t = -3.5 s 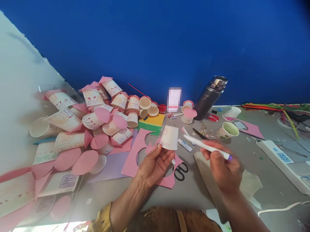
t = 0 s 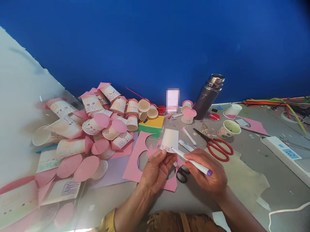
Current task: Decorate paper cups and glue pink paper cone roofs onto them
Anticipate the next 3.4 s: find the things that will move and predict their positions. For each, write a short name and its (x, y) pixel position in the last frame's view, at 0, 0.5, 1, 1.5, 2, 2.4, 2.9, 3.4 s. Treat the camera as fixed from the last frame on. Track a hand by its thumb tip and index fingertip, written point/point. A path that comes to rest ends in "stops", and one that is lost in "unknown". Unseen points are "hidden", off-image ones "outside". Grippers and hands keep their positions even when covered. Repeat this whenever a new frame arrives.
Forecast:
white marker with purple end: (192, 161) (197, 159) (200, 160) (203, 160) (206, 162) (219, 157) (216, 159) (208, 166)
right hand: (188, 161)/(183, 159) (192, 160)/(188, 159) (195, 160)/(192, 160) (199, 160)/(197, 159) (203, 159)/(201, 159) (215, 155)/(212, 155) (218, 159)/(210, 155) (206, 164)/(202, 163)

